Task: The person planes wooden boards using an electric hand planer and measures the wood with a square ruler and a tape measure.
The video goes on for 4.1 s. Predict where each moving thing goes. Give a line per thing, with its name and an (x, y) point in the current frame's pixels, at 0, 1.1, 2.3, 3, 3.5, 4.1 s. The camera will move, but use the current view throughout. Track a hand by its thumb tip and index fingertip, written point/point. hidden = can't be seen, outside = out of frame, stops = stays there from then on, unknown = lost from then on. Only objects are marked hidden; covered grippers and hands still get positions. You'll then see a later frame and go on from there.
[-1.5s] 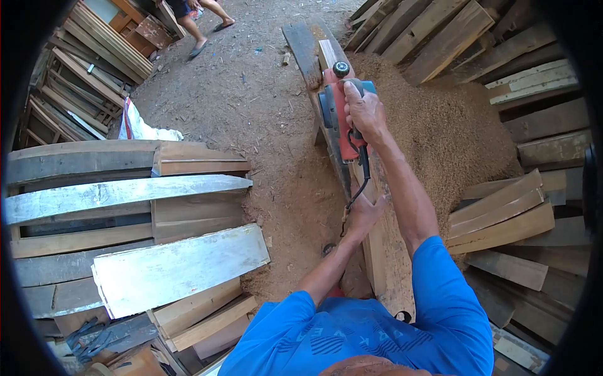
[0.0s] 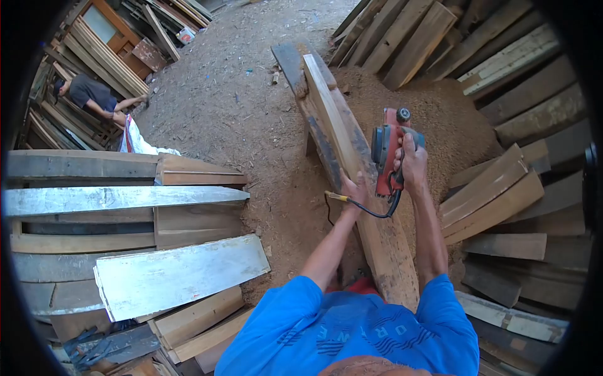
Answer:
red electric hand planer: (394, 150) (385, 282) (353, 178) (331, 117) (318, 81) (336, 73)
long pale wooden board: (341, 136) (383, 235) (336, 114) (357, 188) (341, 137) (331, 123)
left hand: (361, 173)/(338, 167) (374, 311)/(372, 305) (349, 254)/(343, 250) (355, 172)/(351, 165) (365, 180)/(339, 164) (366, 181)/(340, 164)
right hand: (406, 134)/(399, 141) (395, 304)/(390, 298) (359, 172)/(356, 178) (331, 97)/(330, 108) (313, 57)/(317, 72) (341, 44)/(337, 56)

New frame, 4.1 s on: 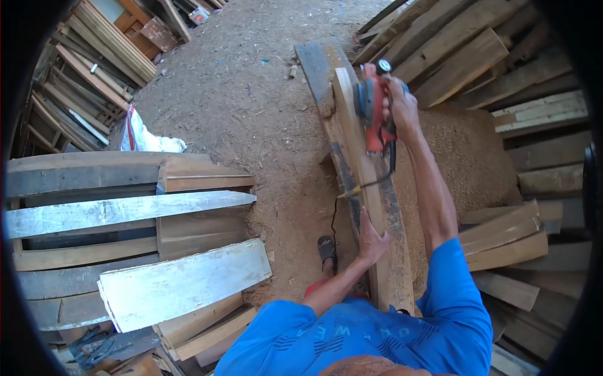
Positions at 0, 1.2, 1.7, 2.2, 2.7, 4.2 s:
red electric hand planer: (377, 106) (399, 307) (403, 303) stops
long pale wooden board: (363, 169) (377, 242) (377, 234) (371, 220) (371, 220) (407, 195)
metal try square ruler: (425, 356) (425, 356) (425, 356) (437, 354) (432, 353) (275, 256)
left hand: (386, 230)/(362, 208) (376, 312)/(386, 295) (375, 323)/(388, 307) (391, 346)/(395, 334) (403, 349)/(409, 347) (251, 266)/(248, 263)
right hand: (393, 77)/(384, 90) (404, 317)/(402, 309) (437, 340)/(443, 342) (432, 353)/(431, 353) (449, 336)/(445, 335) outside/(467, 365)

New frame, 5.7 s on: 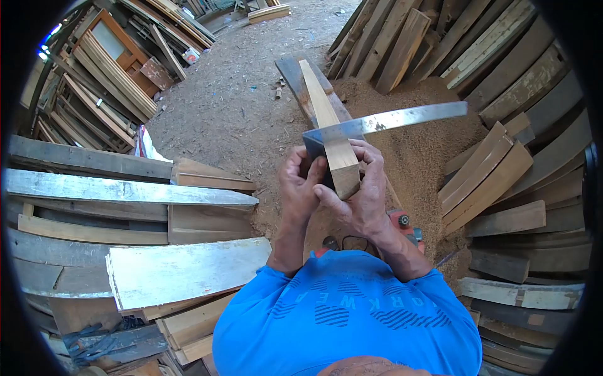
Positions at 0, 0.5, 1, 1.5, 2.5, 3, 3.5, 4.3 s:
long pale wooden board: (328, 122) (329, 123) (335, 130) (337, 118) (339, 98) (356, 96) (346, 96) (349, 157)
metal try square ruler: (377, 123) (378, 136) (329, 77) (325, 58) (325, 57) (277, 88) (273, 176) (318, 208)
left hand: (323, 156)/(320, 150) (327, 171)/(323, 165) (296, 104)/(295, 103) (304, 75)/(305, 75) (305, 72)/(305, 73) (277, 118)/(276, 117) (271, 203)/(269, 203) (310, 210)/(293, 198)
right hand: (320, 187)/(352, 149) (324, 187)/(355, 152) (330, 196)/(361, 147) (350, 197)/(381, 140) (375, 179)/(404, 140) (360, 96)/(386, 57) (366, 132)/(382, 96) (377, 248)/(389, 235)

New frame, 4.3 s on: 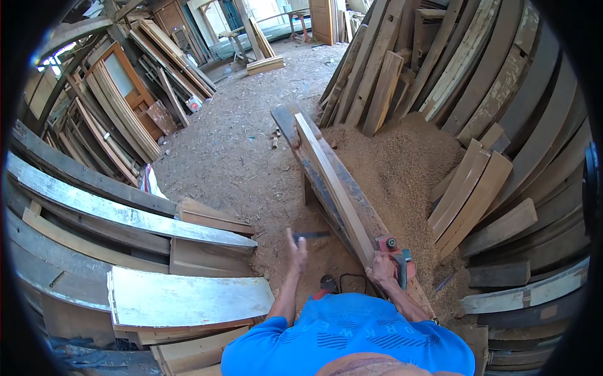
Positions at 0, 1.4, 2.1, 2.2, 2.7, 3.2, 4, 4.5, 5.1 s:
red electric hand planer: (396, 260) (395, 265) (400, 267) (395, 269) (380, 261) (367, 238) (346, 196) (367, 205) (378, 261)
long pale wooden board: (337, 193) (337, 191) (346, 208) (343, 206) (339, 199) (335, 188) (326, 164) (330, 177) (338, 196)
left hand: (302, 238)/(287, 229) (364, 228)/(340, 215) (371, 274)/(360, 255) (371, 271)/(361, 254) (368, 272)/(360, 263) (371, 271)/(363, 263) (369, 272)/(357, 251) (362, 273)/(357, 261) (377, 299)/(380, 294)
right hand: (367, 268)/(377, 256) (394, 270)/(396, 261) (408, 268)/(404, 273) (404, 272)/(399, 277) (385, 268)/(385, 271) (371, 240)/(371, 244) (346, 186)/(347, 195) (370, 202)/(369, 210) (383, 269)/(381, 270)

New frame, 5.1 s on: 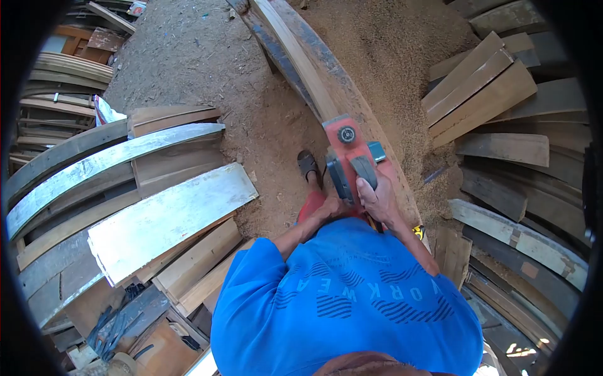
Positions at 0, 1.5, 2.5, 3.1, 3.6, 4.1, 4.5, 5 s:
red electric hand planer: (352, 164) (272, 29) outside outside (325, 17) (383, 153) (384, 165) (382, 166)
long pale wooden board: (301, 64) (266, 8) (307, 71) (295, 47) (299, 57) (301, 63) (305, 66) (306, 70)
left hand: (356, 198)/(359, 190) (297, 91)/(294, 90) (281, 54)/(273, 61) (282, 56)/(274, 63) (282, 53)/(272, 61) (310, 74)/(301, 73) (344, 139)/(335, 127) (330, 155)/(318, 125)
right hand: (359, 179)/(358, 174) (273, 21)/(283, 36) outside outside (339, 4)/(337, 17) (390, 152)/(387, 163) (390, 168)/(390, 180) (388, 169)/(404, 162)

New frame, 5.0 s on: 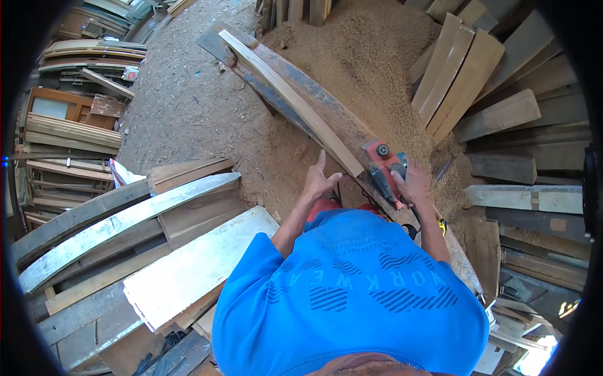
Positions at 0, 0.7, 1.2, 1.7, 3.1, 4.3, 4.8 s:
red electric hand planer: (386, 172) (364, 163) stops
long pale wooden board: (300, 106) (284, 84) (240, 76) (236, 81) (235, 82) (259, 89) (294, 99)
metal try square ruler: hidden (212, 94) (244, 45) (238, 44) (242, 37) (247, 43) (316, 109)
left hand: (339, 175)/(322, 152) (201, 143)/(200, 141) (216, 94)/(217, 90) (210, 94)/(211, 90) (212, 77)/(213, 76) (224, 76)/(226, 76) (289, 129)/(286, 127)
right hand: (392, 173)/(405, 162) (335, 150)/(350, 131) (218, 135)/(237, 101) (210, 139)/(228, 103) (209, 146)/(228, 106) (277, 147)/(293, 118) (360, 173)/(369, 159)

